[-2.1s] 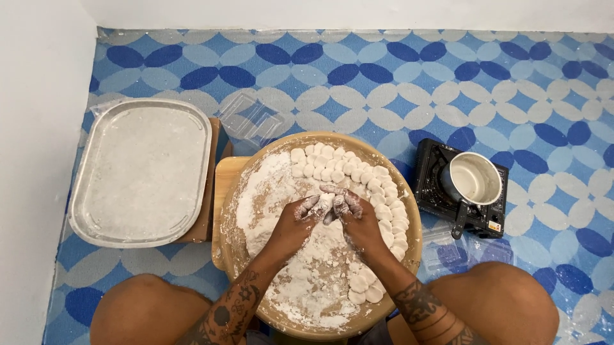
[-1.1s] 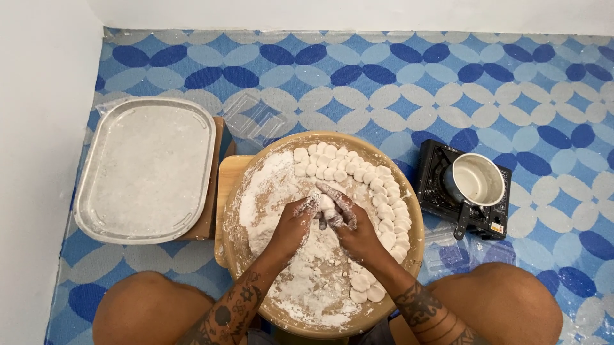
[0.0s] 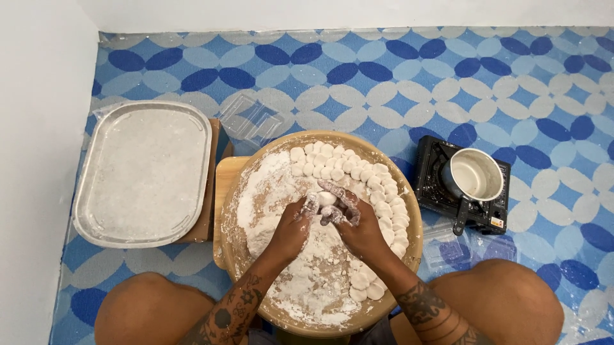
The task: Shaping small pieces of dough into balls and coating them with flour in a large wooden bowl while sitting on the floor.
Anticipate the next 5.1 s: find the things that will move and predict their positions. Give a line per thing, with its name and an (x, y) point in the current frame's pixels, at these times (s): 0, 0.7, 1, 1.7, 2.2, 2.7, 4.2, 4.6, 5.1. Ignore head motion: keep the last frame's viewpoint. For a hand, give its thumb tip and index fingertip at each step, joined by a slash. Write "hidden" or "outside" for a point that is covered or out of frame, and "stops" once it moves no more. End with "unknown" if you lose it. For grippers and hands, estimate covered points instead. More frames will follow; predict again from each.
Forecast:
small white dough ball: (325, 198) (324, 200) (314, 205) (325, 201) stops
left hand: (306, 211)/(313, 206) (303, 210)/(313, 214) (309, 217)/(309, 212) (310, 212)/(313, 194) (305, 216)/(307, 204) (304, 212)/(306, 200) (303, 210)/(310, 208) (305, 227)/(313, 214) (309, 217)/(304, 208)
right hand: (332, 210)/(331, 188) (329, 210)/(325, 192) (323, 224)/(317, 217) (332, 207)/(338, 186) (333, 197)/(333, 193) (321, 209)/(318, 200) (335, 205)/(328, 188) (328, 212)/(322, 206) (328, 211)/(325, 187)

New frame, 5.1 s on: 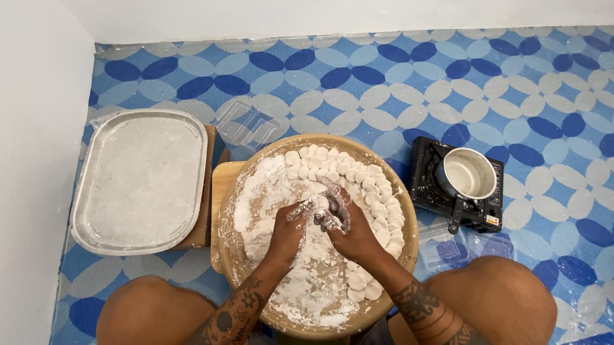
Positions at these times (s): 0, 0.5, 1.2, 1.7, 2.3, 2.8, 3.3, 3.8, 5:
small white dough ball: (319, 203) (319, 203) (319, 203) (328, 199) (374, 186) (359, 182) (343, 179) stops
small white dough ball: hidden hidden hidden hidden hidden hidden (275, 224) (278, 222) (291, 225)
left hand: (306, 218)/(300, 210) (306, 216)/(308, 208) (304, 218)/(306, 210) (312, 208)/(312, 202) (297, 238)/(297, 217) (268, 227)/(270, 227) (261, 231)/(266, 222) stops
right hand: (323, 210)/(320, 187) (328, 211)/(329, 183) (320, 209)/(314, 193) (332, 201)/(331, 181) (358, 199)/(369, 187) (318, 190)/(328, 181) (284, 236)/(287, 217) (288, 225)/(288, 215) (294, 238)/(289, 225)

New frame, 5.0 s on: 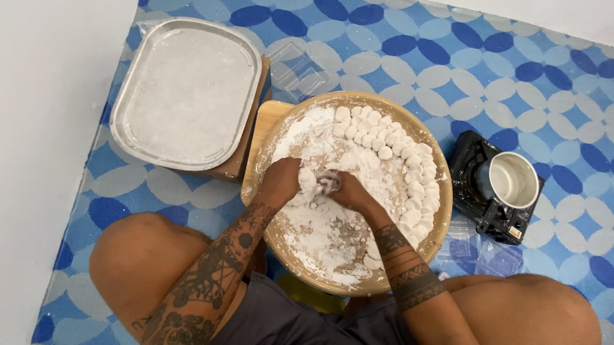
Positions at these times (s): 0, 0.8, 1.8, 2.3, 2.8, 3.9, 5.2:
small white dough ball: (321, 183) (341, 177) (370, 172) (395, 162) (384, 170) (371, 162) (381, 158)
left hand: (294, 180)/(298, 169) (295, 177)/(297, 166) (327, 184)/(327, 145) (383, 177)/(385, 163) (359, 165)/(367, 154) (357, 172)/(367, 155) (364, 181)/(374, 151)
right hand: (323, 196)/(319, 182) (337, 191)/(334, 178) (368, 166)/(358, 159) (404, 146)/(382, 147) (399, 153)/(392, 151) (373, 174)/(371, 174) (375, 163)/(375, 151)

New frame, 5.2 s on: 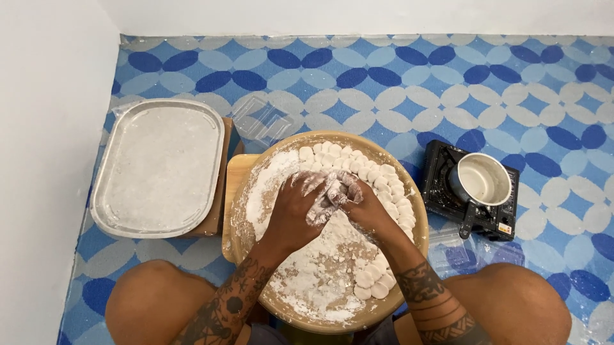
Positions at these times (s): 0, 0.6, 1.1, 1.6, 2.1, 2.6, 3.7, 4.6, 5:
small white dough ball: (334, 190) (325, 194) (325, 197) (322, 201) (326, 186) (319, 194) (328, 186) (326, 195) (331, 192)
left hand: (324, 215)/(325, 186) (321, 210)/(323, 185) (322, 206)/(322, 187) (325, 216)/(322, 192) (315, 203)/(316, 176) (314, 207)/(322, 200) (304, 206)/(309, 198) (301, 202)/(300, 190) (313, 206)/(316, 191)
right hand: (328, 196)/(327, 184) (344, 191)/(338, 193) (343, 203)/(342, 188) (335, 212)/(337, 192) (342, 190)/(334, 177) (327, 203)/(315, 190) (336, 189)/(332, 169) (339, 208)/(328, 200) (344, 196)/(335, 180)

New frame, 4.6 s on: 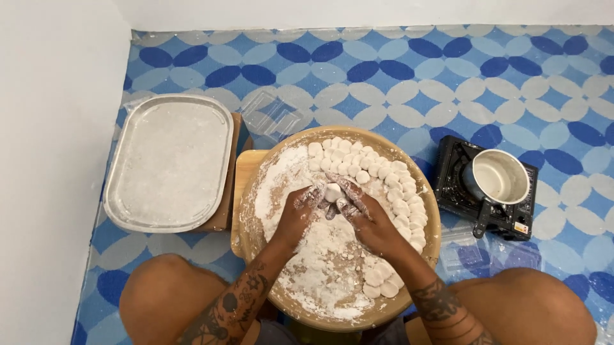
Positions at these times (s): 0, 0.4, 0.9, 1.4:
left hand: (308, 200)/(307, 187) (320, 204)/(323, 188) (320, 215)/(309, 196) (319, 216)/(311, 197)
right hand: (346, 206)/(335, 198) (351, 193)/(342, 177) (342, 207)/(334, 200) (339, 207)/(335, 186)

